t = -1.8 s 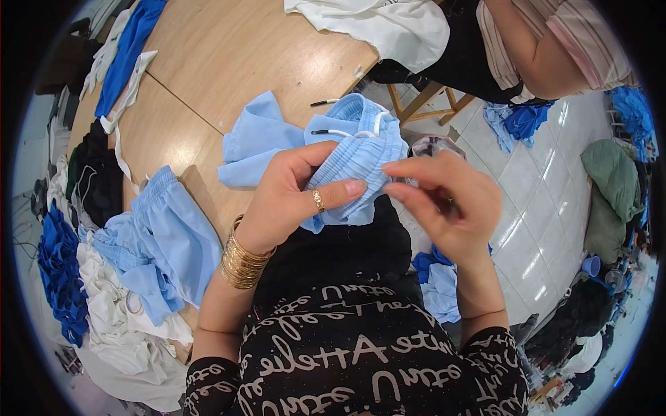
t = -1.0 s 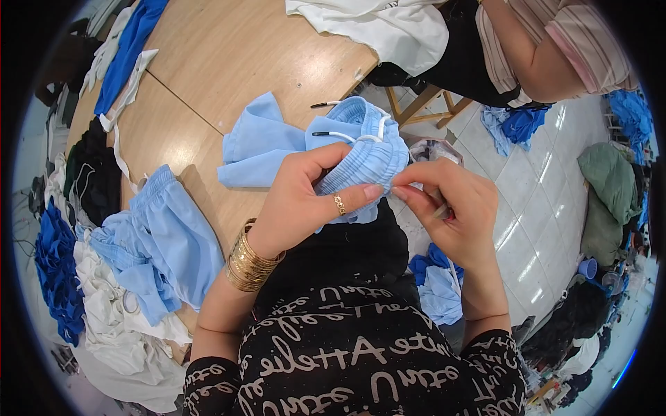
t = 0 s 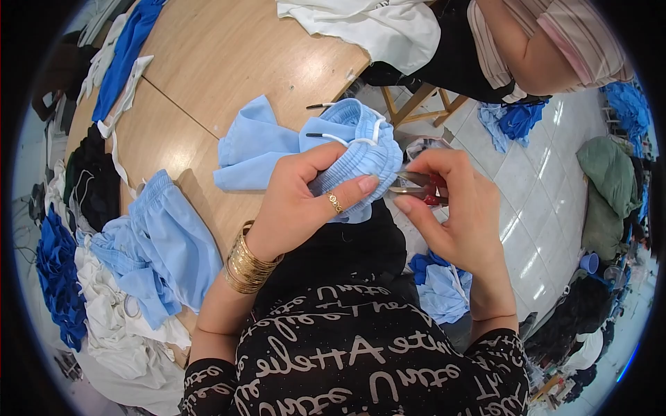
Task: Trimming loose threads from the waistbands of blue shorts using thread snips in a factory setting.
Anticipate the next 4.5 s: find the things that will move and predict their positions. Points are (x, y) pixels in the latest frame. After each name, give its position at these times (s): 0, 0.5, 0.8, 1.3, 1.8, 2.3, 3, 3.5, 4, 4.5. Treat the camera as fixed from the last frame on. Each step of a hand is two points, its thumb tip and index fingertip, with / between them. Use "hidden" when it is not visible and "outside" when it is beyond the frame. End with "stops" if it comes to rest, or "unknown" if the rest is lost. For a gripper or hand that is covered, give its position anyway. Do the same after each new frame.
light blue drawstring shorts: (352, 161) (353, 161) (351, 160) (352, 155) (356, 157) (357, 157) (355, 156) (335, 138) (323, 145) (295, 158)
red-handled thread snips: (420, 187) (417, 188) (420, 184) (424, 192) (425, 191) (423, 191) (439, 186) (434, 185) (396, 174) (391, 146)
left hand: (370, 184)/(358, 179) (369, 184)/(355, 182) (372, 180)/(374, 167) (375, 174)/(375, 162) (378, 178)/(378, 165) (378, 178)/(382, 161) (373, 177)/(377, 162) (372, 186)/(365, 181) (344, 201)/(351, 182) (313, 202)/(321, 183)
right hand: (397, 197)/(419, 168) (397, 195)/(416, 175) (395, 188)/(418, 167) (402, 190)/(418, 183) (406, 191)/(421, 186) (403, 189)/(419, 186) (411, 180)/(426, 170) (388, 198)/(403, 143) (357, 182)/(369, 174) (339, 144)/(357, 151)

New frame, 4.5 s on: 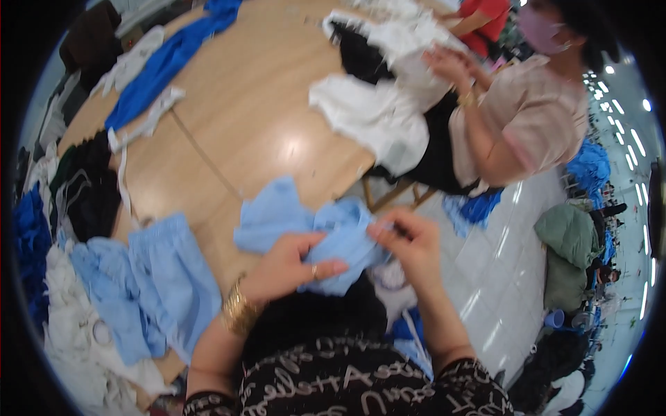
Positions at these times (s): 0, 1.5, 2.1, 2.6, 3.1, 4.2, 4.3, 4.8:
light blue drawstring shorts: (333, 234) (333, 252) (340, 253) stops
red-handled thread snips: (402, 232) (410, 223) (415, 225) (419, 239) (417, 233) (410, 243) (407, 265) (379, 287)
left hand: (346, 267)/(346, 255) (327, 256)/(339, 250) (341, 268)/(349, 258) (354, 285)/(351, 267) (353, 292)/(352, 264) (359, 269)/(358, 269) (359, 269)/(358, 269) (361, 270)/(363, 268)
right hand: (369, 228)/(377, 235) (379, 222)/(385, 229) (385, 223)/(389, 227) (386, 229)/(391, 230) (386, 223)/(389, 225) (385, 249)/(394, 230) (386, 276)/(394, 257) (373, 295)/(382, 285)

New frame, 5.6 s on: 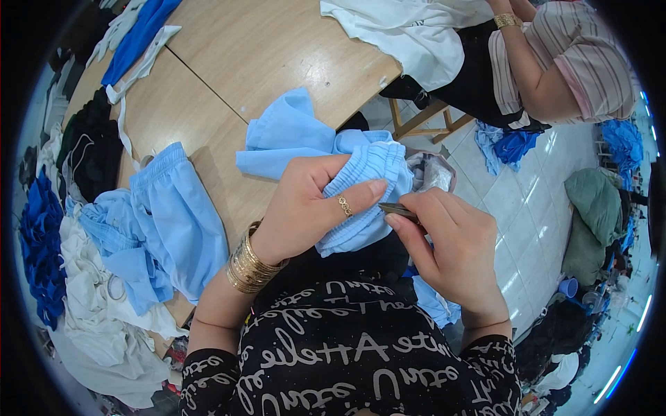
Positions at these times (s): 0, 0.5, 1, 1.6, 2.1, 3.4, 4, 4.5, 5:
red-handled thread snips: (404, 212) (405, 206) (408, 207) (405, 208) (375, 203) (390, 202) (415, 208) stops
left hand: (377, 187)/(380, 183) (379, 175)/(385, 171) (381, 179)/(387, 172) (379, 179)/(386, 175) (353, 179)/(357, 174) (348, 180)/(349, 181) (376, 195)/(378, 187) (378, 198)/(380, 190) (379, 200)/(379, 192)
right hand: (395, 220)/(409, 211) (394, 209)/(404, 203) (398, 210)/(408, 204) (393, 212)/(407, 207) (372, 214)/(383, 201) (386, 215)/(398, 201) (405, 217)/(418, 208) (408, 217)/(420, 209) (407, 218)/(424, 211)

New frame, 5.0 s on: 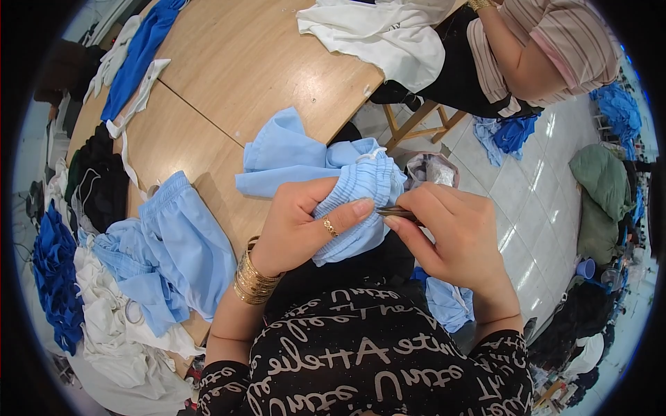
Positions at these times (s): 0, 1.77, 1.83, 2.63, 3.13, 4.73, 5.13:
red-handled thread snips: (401, 213) (370, 204) (375, 204) (379, 203) (378, 202) (382, 204) (382, 206)
left hand: (366, 208)/(367, 200) (343, 203)/(341, 193) (341, 198)/(341, 190) (341, 193)/(343, 181) (342, 195)/(344, 182) (343, 196)/(344, 186) (341, 196)/(341, 188)
right hand: (396, 222)/(411, 213) (377, 217)/(388, 205) (371, 216)/(382, 202) stops

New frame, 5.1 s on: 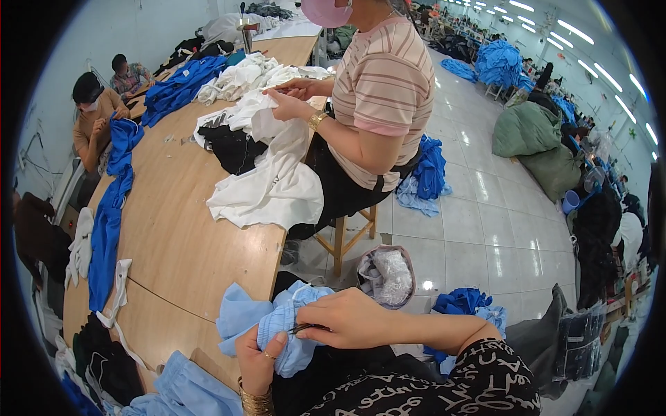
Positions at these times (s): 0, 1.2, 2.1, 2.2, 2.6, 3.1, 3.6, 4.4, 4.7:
red-handled thread snips: (307, 328) (319, 323) (316, 328) (316, 328) (321, 324) (324, 324) (323, 340) (325, 339) (329, 338)
left hand: (282, 332)/(283, 327) (292, 329)/(290, 320) (294, 336)/(293, 323) (293, 336)/(293, 324) (292, 333)/(293, 322) (295, 336)/(295, 325) (294, 339)/(296, 330) (297, 350)/(291, 335) (300, 350)/(293, 334)
right hand: (304, 338)/(308, 325) (314, 332)/(318, 321) (315, 333)/(319, 326) (316, 333)/(318, 325) (312, 335)/(316, 326) (311, 338)/(320, 328) (302, 328)/(321, 337) stops

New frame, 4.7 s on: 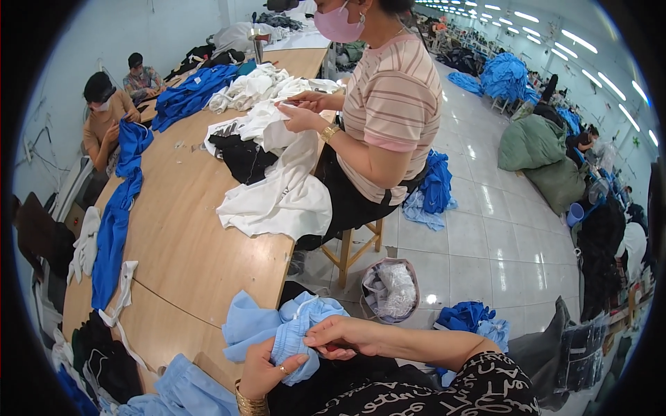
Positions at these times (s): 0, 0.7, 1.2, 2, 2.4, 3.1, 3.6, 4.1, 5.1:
light blue drawstring shorts: (287, 329) (284, 327) (286, 323) (295, 317) (294, 321) (292, 317) (293, 321) (289, 323) (298, 338)
red-handled thread snips: (335, 346) (324, 342) (316, 339) (366, 297) (352, 325) (348, 317) (327, 327) (318, 331) (326, 321)
left hand: (305, 358)/(299, 342) (308, 346)/(302, 336) (292, 334)/(301, 330) (295, 320)/(307, 318) (299, 327)/(308, 331) (300, 325)/(309, 326) (286, 326)/(294, 324) (302, 333)/(297, 325) (297, 320)/(304, 312)
right hand: (304, 338)/(327, 350) (307, 341)/(325, 344) (300, 352)/(318, 339) (338, 295)/(332, 292) (326, 327)/(316, 317) (322, 324)/(313, 308) (326, 328)/(320, 318) (321, 335)/(315, 323) (313, 331)/(319, 324)

